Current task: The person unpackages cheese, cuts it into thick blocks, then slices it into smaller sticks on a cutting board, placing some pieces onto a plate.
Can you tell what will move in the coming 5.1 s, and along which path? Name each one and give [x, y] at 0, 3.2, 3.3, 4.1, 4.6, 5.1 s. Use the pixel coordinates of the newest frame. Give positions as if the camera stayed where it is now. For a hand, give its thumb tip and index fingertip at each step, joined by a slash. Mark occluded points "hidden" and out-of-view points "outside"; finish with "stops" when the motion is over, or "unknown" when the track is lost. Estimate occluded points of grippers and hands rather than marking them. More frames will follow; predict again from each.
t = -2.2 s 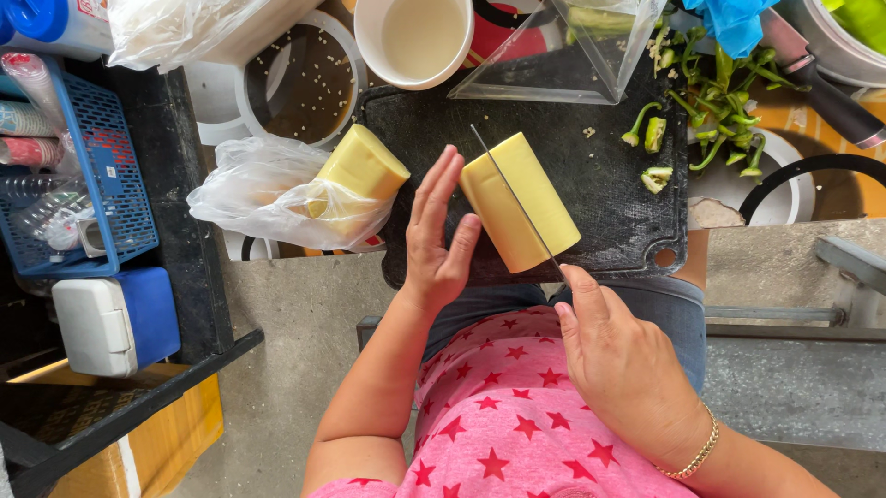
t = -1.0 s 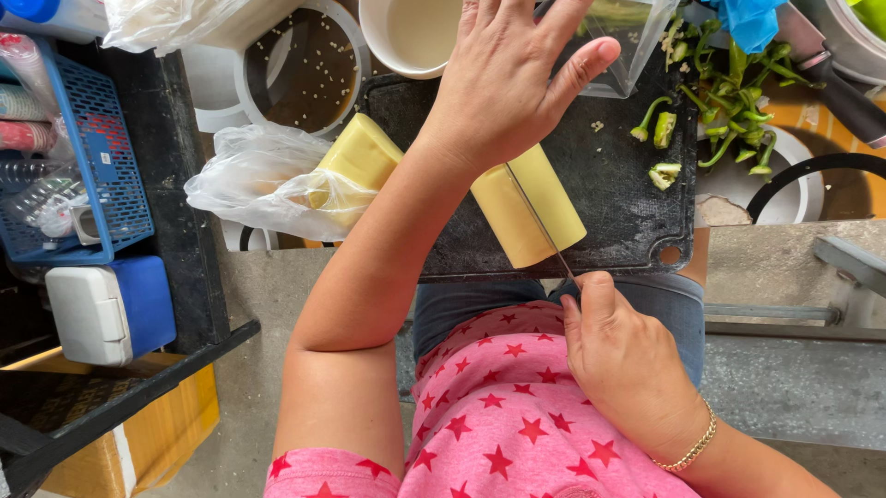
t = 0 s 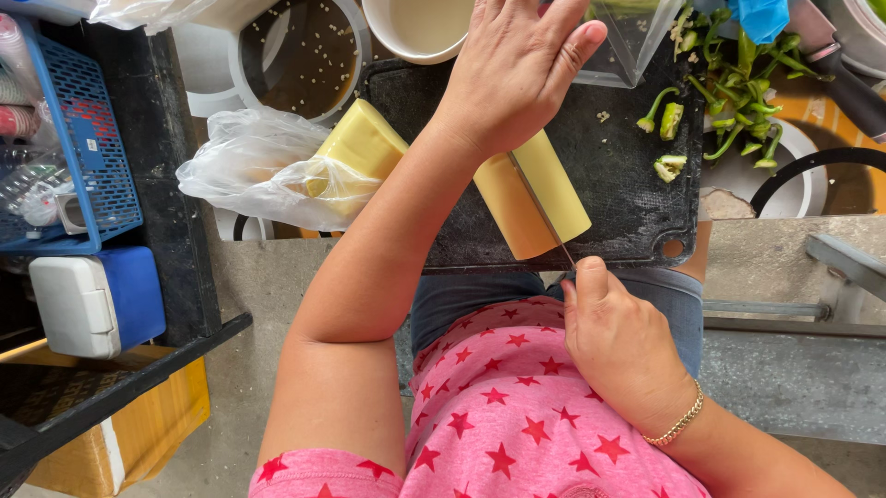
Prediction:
kitchen knife with blue handle: [550, 225] [550, 210] [549, 210] [555, 204] [600, 203] [673, 215]
rounded half block of cheese: hidden hidden hidden [510, 196] [525, 215] [509, 208]
left hand: [594, 32]/[586, 1] [522, 19]/outside [515, 111]/[500, 29] [546, 267]/[490, 147] [529, 166]/[519, 105] [564, 146]/[519, 72]
right hand: [564, 288]/[586, 282] [563, 272]/[586, 260] [562, 273]/[584, 260] [576, 268]/[593, 250] [622, 246]/[610, 240] [730, 257]/[686, 287]

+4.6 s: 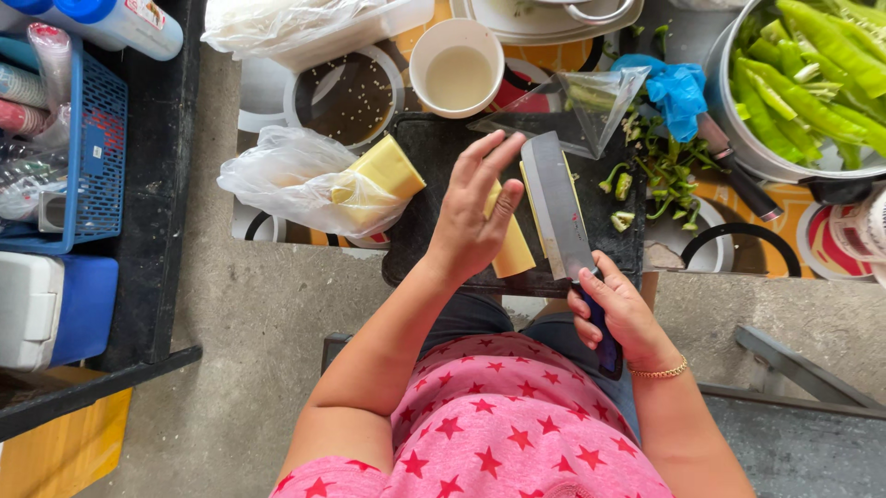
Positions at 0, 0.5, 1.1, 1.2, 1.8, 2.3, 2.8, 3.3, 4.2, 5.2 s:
kitchen knife with blue handle: [568, 238] [621, 236] [641, 174] stops
cheese block in clear wrapper: [377, 181] [377, 181] [377, 181] [377, 181] [361, 186] [394, 196] [402, 124] [356, 194] [318, 195] [310, 163]
translucent plastic bag with handles: [298, 181] [298, 181] [298, 181] [298, 181] [323, 179] [338, 225] [372, 202] [323, 214] [316, 180] [313, 164]
left hand: [521, 187]/[518, 143] [547, 176]/[519, 123] [331, 192]/[313, 163] [288, 197]/[260, 172] [290, 153]/[215, 128] [291, 257]/[310, 221] [390, 256]/[328, 184] [300, 229]/[295, 209] [268, 203]/[271, 182] [243, 224]/[226, 197]
right hand: [584, 271]/[574, 269] [661, 269]/[630, 289] [645, 232]/[664, 201] [610, 233]/[624, 203] [406, 191]/[338, 148] [426, 226]/[378, 149] [403, 194]/[386, 127] [385, 220]/[353, 156] [349, 217]/[316, 155] [426, 157]/[412, 136]

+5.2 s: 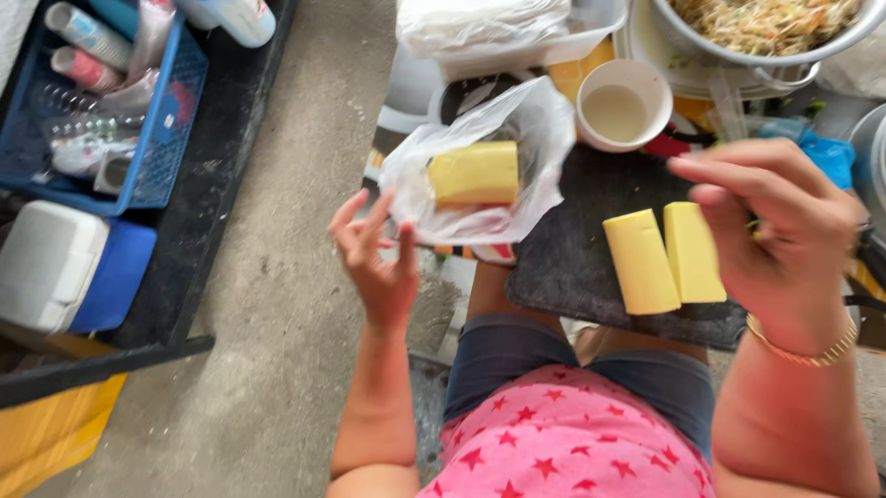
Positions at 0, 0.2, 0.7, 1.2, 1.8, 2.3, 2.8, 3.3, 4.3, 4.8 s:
left hand: [401, 223]/[385, 193] [357, 171]/[351, 152] [337, 239]/[323, 235] [303, 356]/[285, 343] [16, 157]/[33, 144] outside outside outside outside outside
right hand: [682, 189]/[683, 166] [746, 157]/[777, 123] [773, 95]/[770, 82] outside outside outside outside outside outside outside

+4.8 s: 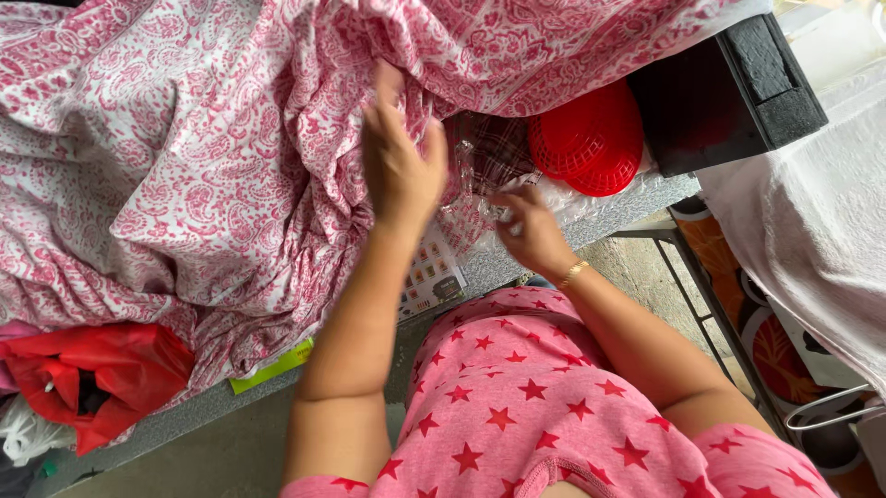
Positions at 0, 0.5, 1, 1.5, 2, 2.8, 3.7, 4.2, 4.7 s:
small thin white plastic bag: [554, 198] [554, 198] [585, 201] [591, 210] [640, 246] [505, 318] outside outside outside
left hand: [430, 114]/[380, 73] [557, 216]/[555, 207] [556, 189]/[552, 184] [575, 237]/[586, 207] [574, 211]/[594, 202] [498, 318]/[503, 275] outside outside outside
right hand: [502, 231]/[495, 204] [620, 183]/[620, 158] [578, 230]/[576, 202] [589, 219]/[587, 217] [689, 274]/[690, 264] [586, 201]/[589, 204] outside outside outside

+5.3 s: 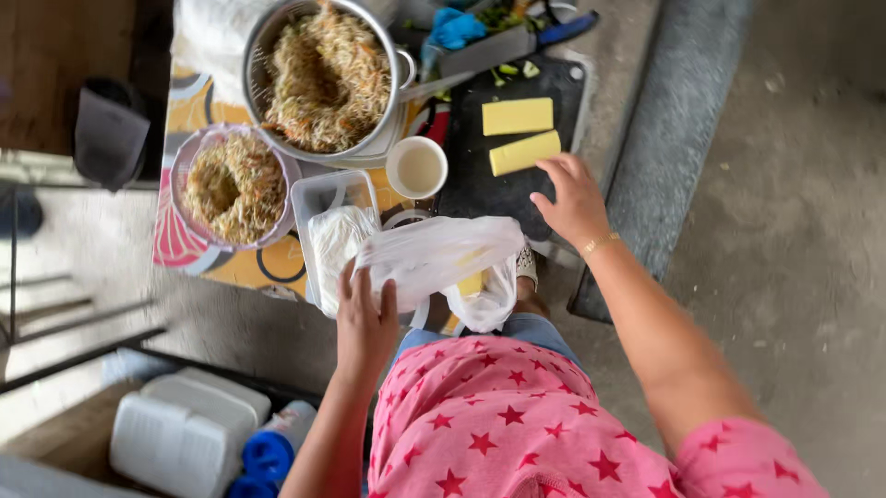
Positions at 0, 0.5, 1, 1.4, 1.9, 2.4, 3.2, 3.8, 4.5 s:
rounded half block of cheese: [525, 152] [509, 161] [563, 142] [504, 318] [516, 379] [534, 403] [580, 341] [623, 283] [512, 184]
small thin white plastic bag: [440, 256] [386, 245] [459, 227] [524, 304] [517, 376] [543, 399] [572, 391] [607, 240] [510, 178]
left hand: [390, 283]/[369, 254] [382, 295]/[326, 292] [450, 274]/[384, 246] [478, 369]/[456, 291] [497, 426]/[440, 350] [518, 409]/[477, 338] [573, 427]/[558, 363] [611, 300]/[600, 269] [529, 273]/[521, 261]
right hand: [532, 197]/[541, 160] [518, 170]/[506, 154] [556, 167]/[581, 103] [527, 328]/[489, 302] [520, 400]/[498, 364] [569, 441]/[534, 409] [558, 457]/[538, 427] [571, 214]/[525, 192] [512, 188]/[492, 181]

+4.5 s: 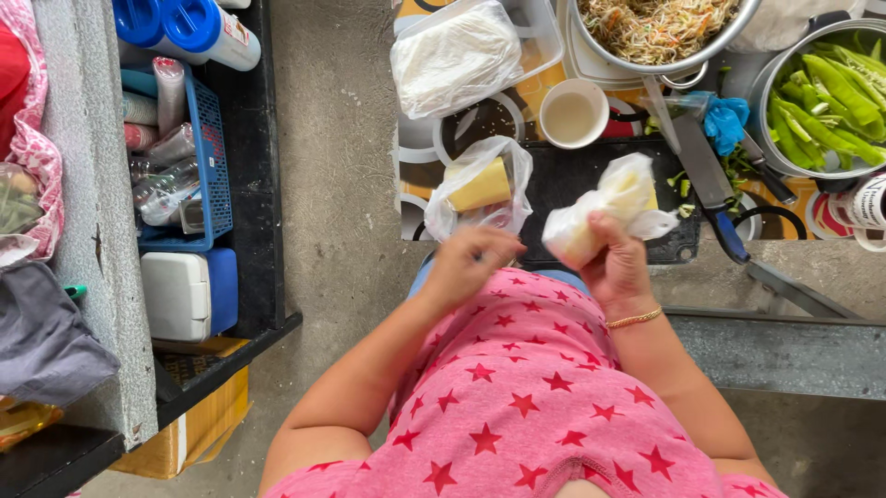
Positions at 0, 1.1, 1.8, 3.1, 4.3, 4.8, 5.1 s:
kitchen knife with blue handle: [707, 180] [707, 180] [711, 178] [723, 179] [650, 248] [612, 230] [606, 229]
yellow cheese block: [638, 203] [638, 203] [643, 204] [601, 214] stops
rounded half block of cheese: [598, 214] [438, 168] [444, 151] stops
translucent plastic bag with handles: [479, 192] [454, 160] stops
small thin white plastic bag: [604, 212] [435, 167] [444, 149] stops
left hand: [510, 251]/[515, 242] [428, 174]/[417, 127] [668, 219]/[643, 166] [611, 220]/[584, 173] [600, 252]/[610, 189] [607, 251]/[593, 190] [602, 238]/[591, 189]
right hand: [597, 215]/[594, 194] [442, 163]/[437, 141] [726, 238]/[732, 213] [703, 228]/[715, 221] [653, 291]/[661, 281] [627, 277]/[635, 263] [621, 274]/[629, 259]

